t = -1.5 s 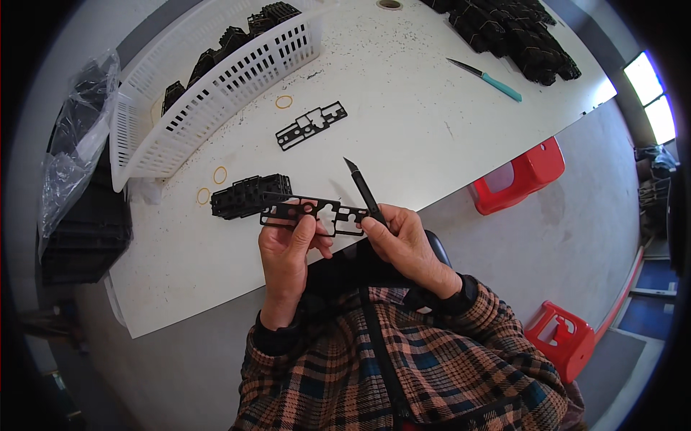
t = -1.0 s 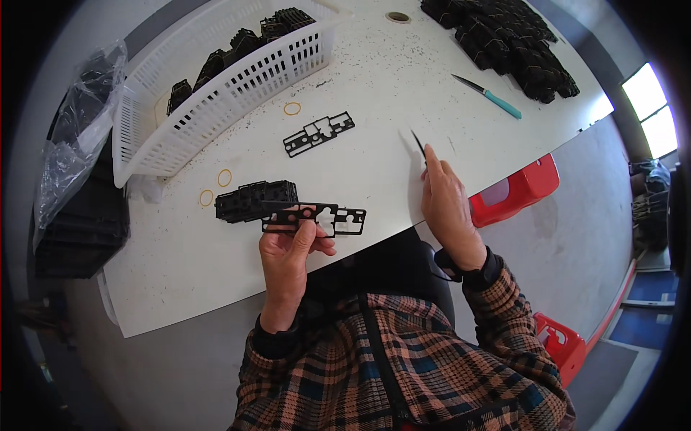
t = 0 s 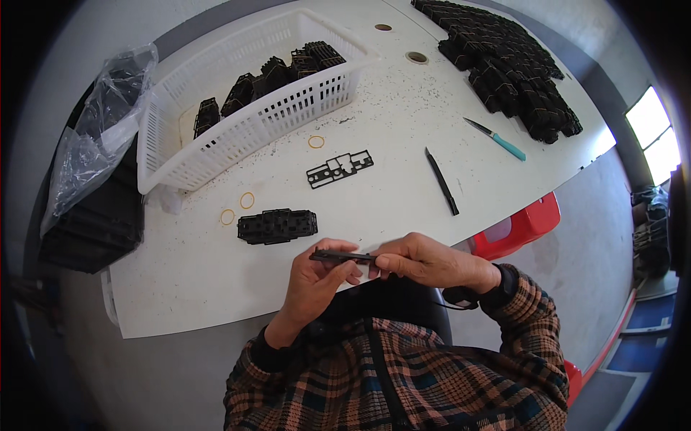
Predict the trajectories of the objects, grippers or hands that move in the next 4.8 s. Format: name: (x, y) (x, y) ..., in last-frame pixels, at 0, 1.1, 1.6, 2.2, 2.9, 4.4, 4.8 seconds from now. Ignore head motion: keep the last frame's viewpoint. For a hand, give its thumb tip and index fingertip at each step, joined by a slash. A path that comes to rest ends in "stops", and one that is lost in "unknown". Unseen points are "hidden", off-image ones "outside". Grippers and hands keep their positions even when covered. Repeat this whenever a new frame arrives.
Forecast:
black plastic cut-out frame: (344, 258) (325, 198) (322, 161) (326, 159) (334, 172) stops
left hand: (351, 262)/(354, 245) (316, 185)/(312, 183) (321, 169)/(317, 174) (324, 169)/(316, 169) (308, 194)/(311, 165) (305, 190)/(309, 167) (305, 189)/(310, 167)
right hand: (377, 268)/(367, 268) (354, 189)/(326, 163) (331, 194)/(336, 141) (347, 182)/(336, 143) (361, 177)/(339, 158) (359, 180)/(342, 163) (357, 181)/(345, 167)

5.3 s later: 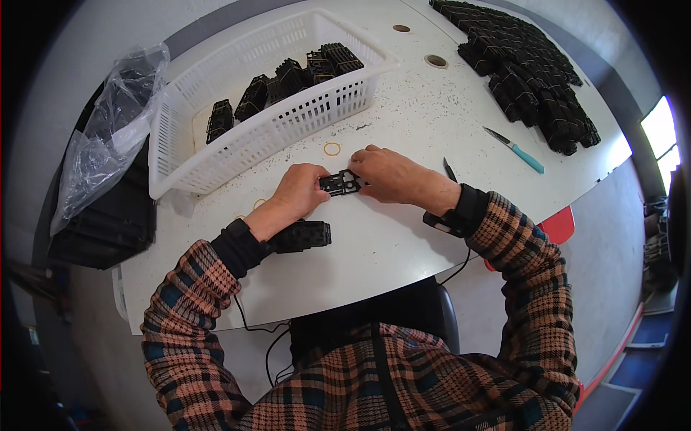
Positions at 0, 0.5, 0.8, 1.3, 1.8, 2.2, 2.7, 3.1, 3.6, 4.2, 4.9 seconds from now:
black plastic cut-out frame: (344, 183) (343, 183) (344, 183) (344, 180) (347, 179) (363, 176) stops
black plastic cut-out frame: (344, 184) (343, 184) (344, 185) (344, 183) (348, 181) (363, 177) stops
left hand: (323, 195)/(328, 177) (323, 193)/(327, 178) (325, 196)/(326, 183) (326, 198)/(326, 183) (342, 192)/(341, 172) (343, 192)/(337, 177) (343, 197)/(340, 176) (344, 191)/(338, 175) stops
right hand: (368, 191)/(360, 175) (368, 191)/(360, 175) (368, 190)/(357, 175) (367, 189)/(356, 172) (361, 189)/(357, 175) (385, 185)/(374, 169) (393, 182)/(380, 165) stops

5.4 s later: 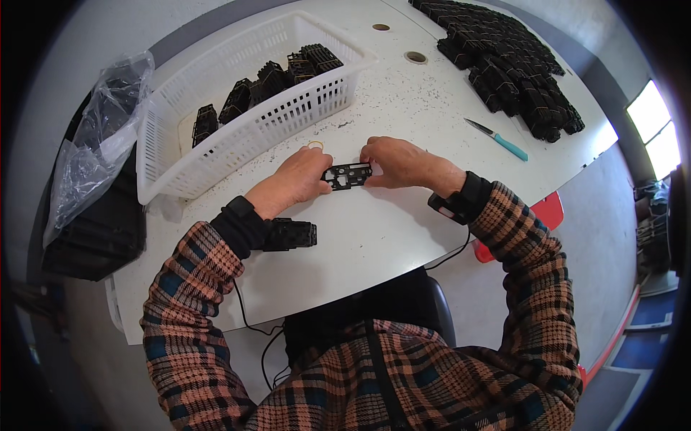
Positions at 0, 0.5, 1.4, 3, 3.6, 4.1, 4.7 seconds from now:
black plastic cut-out frame: (347, 176) (348, 172) (346, 175) (326, 180) stops
black plastic cut-out frame: (347, 177) (348, 174) (346, 176) (326, 181) stops
left hand: (325, 189)/(324, 171) (327, 189)/(324, 172) (325, 189)/(324, 170) (303, 197)/(306, 176) (307, 198)/(304, 181) (311, 179)/(300, 179) (309, 182)/(296, 194)
right hand: (373, 182)/(368, 165) (371, 179)/(366, 161) (369, 183)/(364, 164) (345, 191)/(343, 175) stops

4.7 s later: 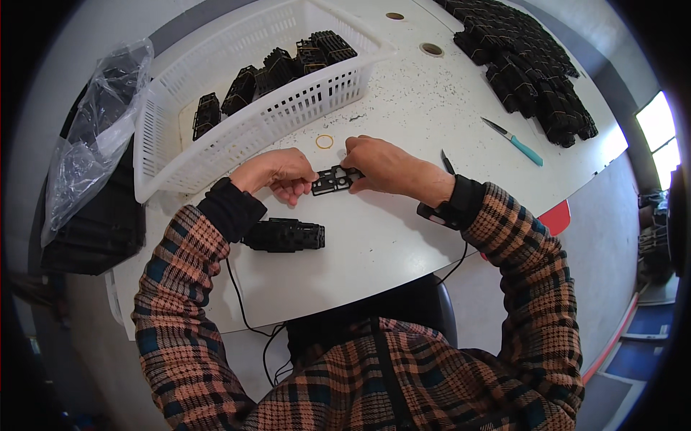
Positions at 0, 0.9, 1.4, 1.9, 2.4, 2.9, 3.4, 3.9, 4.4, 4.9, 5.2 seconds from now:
black plastic cut-out frame: hidden hidden hidden hidden hidden (292, 228) (287, 226) (282, 248) (292, 291) (305, 308) (296, 315)
left hand: (316, 177)/(303, 190) (314, 175)/(304, 183) (314, 196)/(310, 175) (310, 196)/(306, 175) (295, 183)/(290, 162) (266, 258)/(260, 241) (295, 298)/(292, 285) (295, 289)/(292, 263) (289, 298)/(284, 263) (307, 314)/(310, 281) (303, 318)/(281, 278)
right hand: (356, 189)/(354, 174) (358, 186)/(353, 171) (359, 188)/(352, 172) (356, 190)/(345, 171) (331, 211)/(324, 184) (318, 244)/(318, 217) (322, 242)/(315, 212) (323, 266)/(317, 237) (335, 301)/(336, 259) (351, 309)/(342, 280) (350, 309)/(337, 280)

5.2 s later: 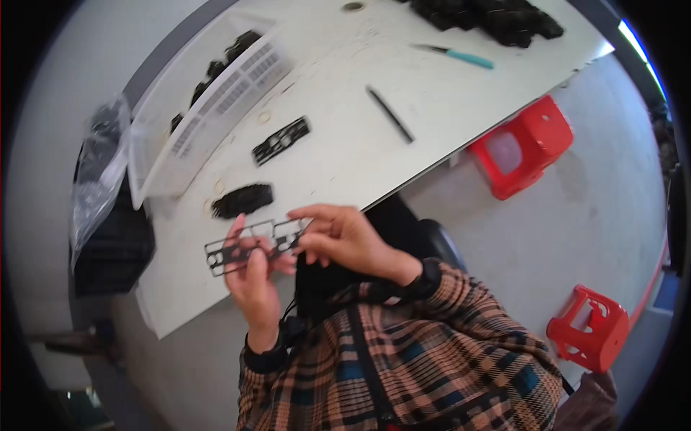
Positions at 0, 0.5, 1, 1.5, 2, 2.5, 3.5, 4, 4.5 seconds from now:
black craft knife: (390, 114) (390, 114) (390, 114) (390, 114) (390, 114) (390, 114) (411, 108) (424, 104) (358, 189)
black plastic cut-out frame: (255, 246) (300, 215) (273, 231) (285, 228) (286, 220) (296, 216) (311, 211) (311, 205) (313, 200)
left hand: (257, 245)/(241, 216) (292, 217)/(273, 190) (266, 240)/(272, 231) (284, 234)/(268, 208) (289, 227)/(263, 198) (290, 235)/(259, 205) (309, 226)/(303, 228) (310, 221)/(300, 224) (308, 214)/(298, 223)
right hand: (306, 238)/(294, 214) (341, 220)/(334, 181) (311, 237)/(301, 200) (333, 227)/(326, 192) (329, 211)/(327, 182) (340, 205)/(332, 183) (412, 120)/(419, 107) (426, 113)/(436, 111) (382, 195)/(372, 186)

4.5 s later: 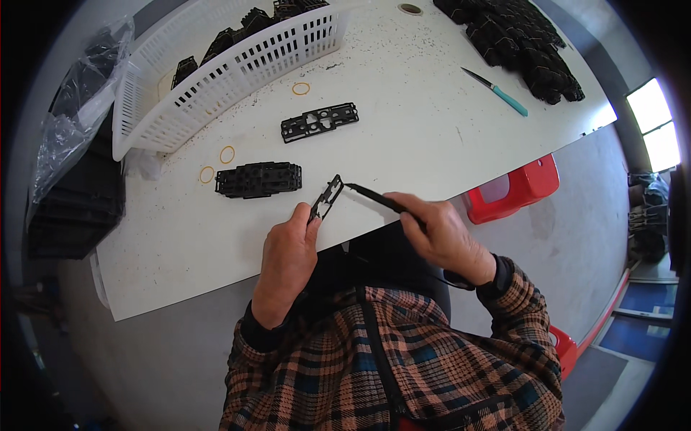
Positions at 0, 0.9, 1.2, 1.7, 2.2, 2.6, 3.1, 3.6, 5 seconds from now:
black craft knife: (384, 201) (359, 192) (357, 192) (354, 191) (356, 196) (358, 193) (356, 194) (357, 193) (428, 180)
black plastic cut-out frame: (324, 203) (330, 201) (331, 201) (330, 199) (332, 198) (330, 200) (332, 199) hidden (292, 225)
right hand: (408, 213)/(397, 200) (399, 225)/(367, 188) (397, 226)/(366, 188) (393, 221)/(364, 184) (392, 223)/(367, 190) (394, 222)/(367, 189) (391, 224)/(366, 188) (389, 227)/(366, 191) (424, 205)/(427, 177)

